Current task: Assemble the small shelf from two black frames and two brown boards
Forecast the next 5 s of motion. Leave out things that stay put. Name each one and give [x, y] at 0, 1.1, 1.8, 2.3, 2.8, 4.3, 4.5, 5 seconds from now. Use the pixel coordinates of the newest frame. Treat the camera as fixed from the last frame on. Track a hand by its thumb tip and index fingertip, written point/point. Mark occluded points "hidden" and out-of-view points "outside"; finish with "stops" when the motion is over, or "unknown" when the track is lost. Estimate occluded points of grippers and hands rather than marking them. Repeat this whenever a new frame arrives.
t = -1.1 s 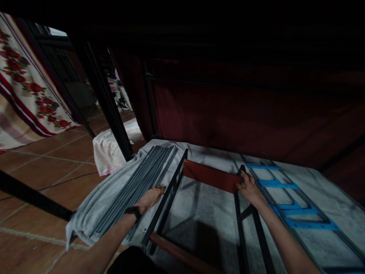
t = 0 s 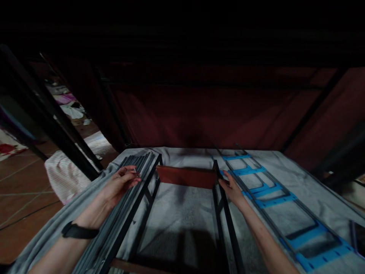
small silver screw: hidden [229, 176] [222, 174] [221, 174] [221, 172] hidden hidden hidden
black metal side frame: [226, 217] [225, 206] stops
right hand: [220, 180]/[222, 172] [233, 176]/[229, 179] [227, 176]/[220, 177] [225, 176]/[221, 175] [225, 173]/[219, 173] [222, 169]/[220, 173] stops

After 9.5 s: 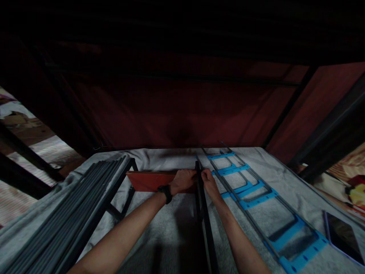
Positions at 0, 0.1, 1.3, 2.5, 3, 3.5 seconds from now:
brown wooden board: [160, 180] [160, 180] [160, 180] [164, 185] [156, 185] [156, 189]
left hand: [196, 178]/[196, 178] [196, 178]/[196, 178] [196, 178]/[196, 177] [158, 169]/[160, 160] [122, 171]/[130, 177] [122, 179]/[128, 184]
right hand: [202, 173]/[202, 176] [202, 172]/[202, 175] [202, 171]/[198, 172] [190, 169]/[189, 167] [154, 180]/[152, 175] [155, 183]/[153, 183]

